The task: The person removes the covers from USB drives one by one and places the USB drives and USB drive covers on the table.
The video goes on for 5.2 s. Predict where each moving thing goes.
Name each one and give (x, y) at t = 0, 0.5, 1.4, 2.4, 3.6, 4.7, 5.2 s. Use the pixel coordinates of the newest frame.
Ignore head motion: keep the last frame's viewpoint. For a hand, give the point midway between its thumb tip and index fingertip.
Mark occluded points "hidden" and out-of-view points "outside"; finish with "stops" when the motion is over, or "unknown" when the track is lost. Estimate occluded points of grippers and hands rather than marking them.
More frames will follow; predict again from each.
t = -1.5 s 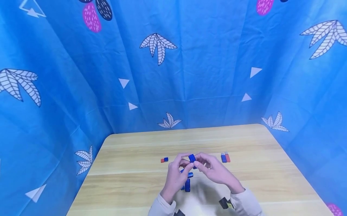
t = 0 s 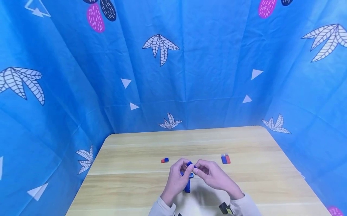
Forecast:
dark blue USB drive: (193, 166) (205, 163) (220, 151) (218, 158) stops
dark blue USB cap: (189, 164) (182, 161) (171, 158) (173, 158) (174, 160) (174, 156) (175, 159)
right hand: (192, 173) (203, 169) (219, 157) (220, 164) (216, 162) (216, 158) (213, 159)

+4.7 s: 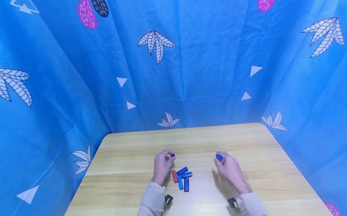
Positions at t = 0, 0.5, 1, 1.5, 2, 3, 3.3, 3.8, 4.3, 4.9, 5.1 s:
left hand: (172, 156) (173, 158) (172, 160) (172, 163) (171, 162) (167, 162) (169, 169) (168, 178) stops
right hand: (215, 156) (211, 158) (210, 160) (207, 163) (206, 167) (202, 165) (196, 167) (183, 180) (179, 182) stops

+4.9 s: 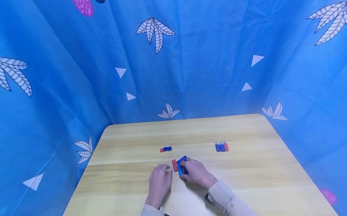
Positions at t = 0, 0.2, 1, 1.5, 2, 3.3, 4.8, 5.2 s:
light blue USB drive: (179, 170) (179, 170) (182, 174) (184, 165) (186, 154) (180, 163) (180, 168) (182, 167)
left hand: (168, 170) (167, 170) (165, 166) (165, 164) (169, 160) (177, 157) (175, 161) (176, 161)
right hand: (178, 172) (178, 172) (180, 176) (181, 166) (184, 156) (178, 165) (179, 176) (182, 176)

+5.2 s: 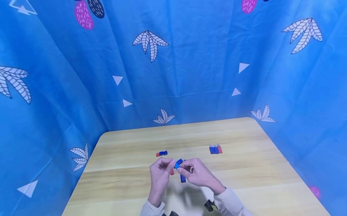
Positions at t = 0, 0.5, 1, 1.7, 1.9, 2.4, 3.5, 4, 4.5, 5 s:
light blue USB drive: (177, 166) (176, 165) (199, 157) (207, 147) stops
light blue USB cap: hidden hidden hidden (162, 154) (162, 155) (163, 156) (164, 153) (165, 153) (167, 150) (167, 150)
right hand: (177, 175) (177, 173) (197, 164) (206, 154) (206, 156) (206, 155) (210, 153) (208, 157) (204, 157) (201, 156)

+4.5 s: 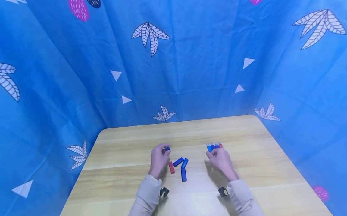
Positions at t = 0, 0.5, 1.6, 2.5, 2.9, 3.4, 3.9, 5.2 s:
medium blue USB drive: (184, 164) (184, 164) (184, 164) (185, 162) (186, 161) (188, 150) (188, 149) (185, 159)
left hand: (167, 149) (169, 148) (168, 149) (166, 155) (167, 157) (170, 156) (173, 154) (180, 154)
right hand: (206, 156) (203, 155) (198, 154) (182, 163) (183, 164) (189, 150) (188, 146) (180, 155)

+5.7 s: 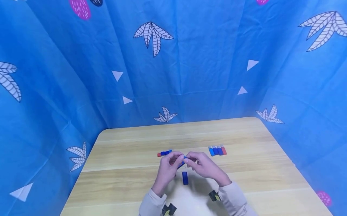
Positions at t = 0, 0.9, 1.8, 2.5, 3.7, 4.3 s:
medium blue USB drive: (186, 159) (219, 146) (209, 143) (205, 151) (208, 151) (209, 151)
medium blue USB cap: hidden hidden hidden (158, 151) (163, 156) (165, 155)
right hand: (183, 164) (214, 151) (209, 148) (206, 158) (204, 152) (204, 148)

